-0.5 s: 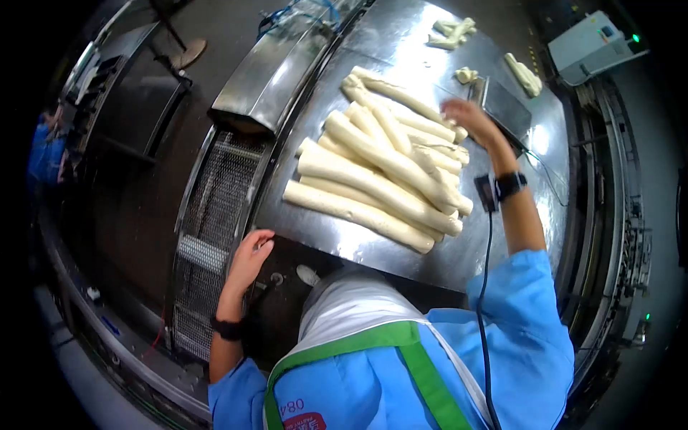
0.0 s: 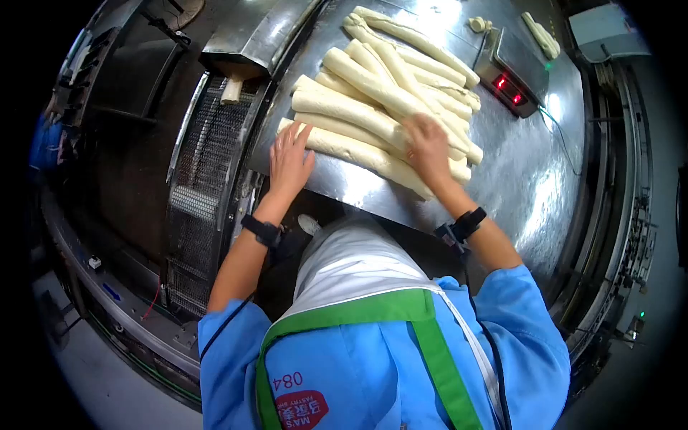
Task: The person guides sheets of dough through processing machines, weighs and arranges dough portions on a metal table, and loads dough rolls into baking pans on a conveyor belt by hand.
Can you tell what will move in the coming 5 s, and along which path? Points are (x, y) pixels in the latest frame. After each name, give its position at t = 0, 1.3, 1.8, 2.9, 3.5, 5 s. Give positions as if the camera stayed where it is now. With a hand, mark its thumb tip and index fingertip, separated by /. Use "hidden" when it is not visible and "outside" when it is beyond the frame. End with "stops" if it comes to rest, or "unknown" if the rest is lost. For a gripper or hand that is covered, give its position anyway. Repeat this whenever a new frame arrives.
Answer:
soft pale dough log: (232, 90) (187, 117) outside outside stops
long dimpled dough log: (355, 154) (352, 156) (456, 108) (397, 116) (222, 271) (152, 351)
thick pale dough log: (371, 121) (371, 121) (371, 121) (371, 121) (376, 132) (442, 28)
left hand: (310, 153)/(308, 129) (183, 129)/(190, 108) outside (394, 133)/(387, 114) (208, 267)/(202, 242) (153, 364)/(144, 345)
right hand: (409, 145)/(406, 122) (381, 183)/(378, 156) (469, 114)/(453, 98) (420, 125)/(408, 91) (417, 165)/(423, 144) outside

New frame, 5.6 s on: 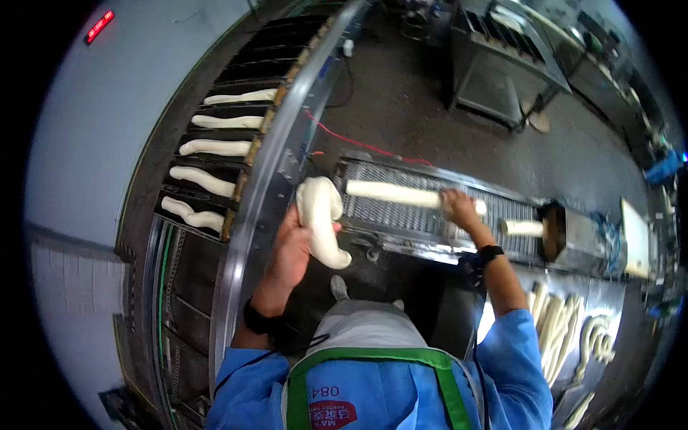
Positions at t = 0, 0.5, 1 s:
long dimpled dough log: (320, 213) (236, 96) (227, 63)
slender smooth dough log: (414, 197) (405, 145) (458, 121)
left hand: (309, 232)/(317, 196) (235, 102)/(232, 79) (218, 62)/(220, 57)
right hand: (450, 218)/(447, 194) (383, 132)/(380, 129) (434, 87)/(421, 100)

